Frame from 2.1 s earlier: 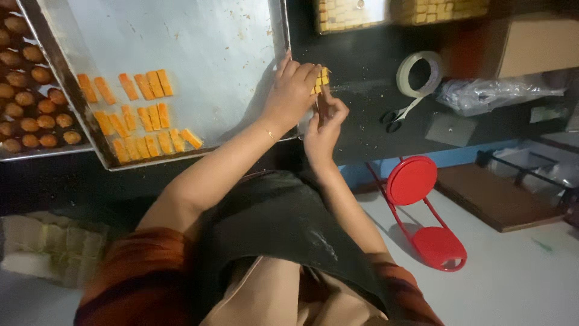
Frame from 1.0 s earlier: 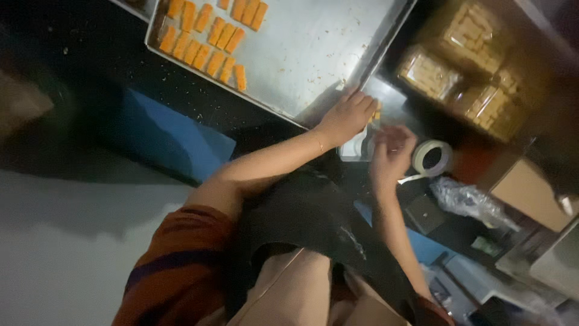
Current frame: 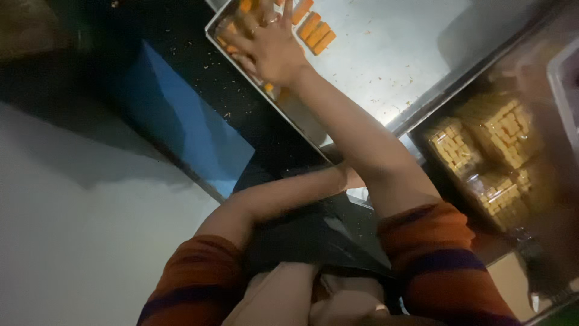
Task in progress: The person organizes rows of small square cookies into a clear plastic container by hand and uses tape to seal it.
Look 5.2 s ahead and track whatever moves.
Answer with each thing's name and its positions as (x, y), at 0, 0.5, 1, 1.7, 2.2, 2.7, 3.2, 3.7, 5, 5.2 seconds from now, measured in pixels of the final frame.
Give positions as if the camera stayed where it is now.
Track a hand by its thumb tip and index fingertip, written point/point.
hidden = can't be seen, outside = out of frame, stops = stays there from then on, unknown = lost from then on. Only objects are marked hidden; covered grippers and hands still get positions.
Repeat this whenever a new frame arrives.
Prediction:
clear plastic cookie container: (360, 193) (366, 189) (369, 195) (372, 184) (375, 185) (376, 175) stops
bunch of orange cookie sticks: (276, 38) (323, 48) (355, 74) (363, 69) (360, 84) stops
orange cookie stick: hidden hidden hidden hidden (359, 53) (414, 153) (397, 166) (396, 163) hidden hidden
left hand: (374, 150)/(396, 156) (398, 167)/(401, 154) (378, 157)/(364, 145) (384, 169)/(396, 165) (391, 167)/(393, 167) (380, 168)/(395, 156) (374, 168)/(401, 156) (377, 168)/(400, 154) (298, 161)/(304, 147) (297, 161)/(303, 148)
right hand: (230, 54)/(215, 29) (284, 61)/(276, 28) (256, 68)/(244, 30) (328, 75)/(322, 51) (366, 56)/(370, 55) (416, 159)/(417, 152) (390, 182)/(395, 179) (391, 180)/(393, 175) (397, 89)/(401, 61) (389, 97)/(388, 78)

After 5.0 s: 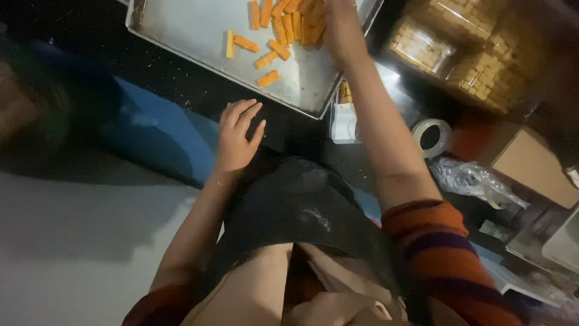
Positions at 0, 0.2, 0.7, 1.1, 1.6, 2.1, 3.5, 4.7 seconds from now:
clear plastic cookie container: (346, 112) (346, 112) (346, 112) (346, 112) (346, 112) (346, 112) (354, 109) (357, 103)
orange cookie stick: hidden hidden (331, 31) (356, 112) (340, 108) (341, 108) hidden hidden
orange cookie stick: (268, 79) (268, 79) (268, 79) (268, 79) (271, 79) (311, 96) (350, 111) hidden
left hand: (263, 123)/(261, 108) (262, 123)/(262, 109) (290, 128)/(295, 115) (268, 101)/(263, 87) (266, 91)/(263, 82) (308, 111)/(309, 99) (334, 144)/(325, 146) (336, 144)/(347, 132)
right hand: (331, 17)/outside (329, 29)/(319, 11) (331, 42)/(336, 32) (354, 123)/(362, 111) (338, 120)/(343, 114) (350, 123)/(349, 117) (342, 119)/(350, 113) (341, 119)/(350, 112)

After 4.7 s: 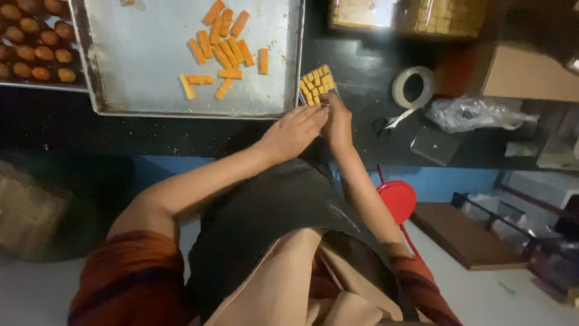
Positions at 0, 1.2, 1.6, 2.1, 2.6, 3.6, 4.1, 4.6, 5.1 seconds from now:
orange cookie stick: (263, 62) (263, 62) (263, 62) (263, 62) (257, 59) (317, 97) (333, 102) (317, 97) hidden
left hand: (319, 138)/(323, 124) (318, 137)/(316, 130) (314, 137)/(311, 122) (313, 133)/(316, 116) (315, 161)/(328, 135) (311, 139)/(308, 127) (310, 137)/(308, 126) (311, 138)/(305, 131) (314, 134)/(306, 126)
right hand: (315, 112)/(320, 103) (326, 114)/(320, 103) (323, 114)/(314, 105) (314, 98)/(311, 95) (254, 64)/(258, 58) (323, 108)/(320, 105) (328, 109)/(329, 102) (321, 106)/(321, 100) (319, 101)/(317, 96)

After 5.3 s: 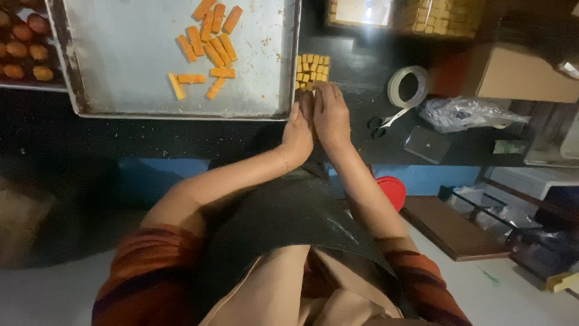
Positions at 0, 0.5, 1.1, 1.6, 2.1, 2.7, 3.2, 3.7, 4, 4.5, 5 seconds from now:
clear plastic cookie container: (312, 86) (314, 78) (323, 98) (329, 99) (327, 101) (336, 103) (341, 106) (347, 111) (350, 115) (352, 118) (352, 119)
left hand: (308, 130)/(305, 115) (306, 124)/(307, 104) (337, 142)/(333, 130) (303, 136)/(291, 132) (327, 141)/(301, 107) (325, 126)/(311, 96) (332, 125)/(310, 101) (335, 129)/(323, 94) (336, 133)/(324, 102) (340, 131)/(337, 99) (339, 127)/(335, 98)
right hand: (318, 96)/(316, 88) (317, 96)/(317, 89) (325, 111)/(328, 99) (336, 113)/(334, 99) (340, 114)/(335, 101) (330, 115)/(337, 102) (349, 129)/(351, 129) (341, 132)/(343, 131) (343, 130)/(343, 127) (342, 130)/(346, 123) (360, 131)/(356, 123)

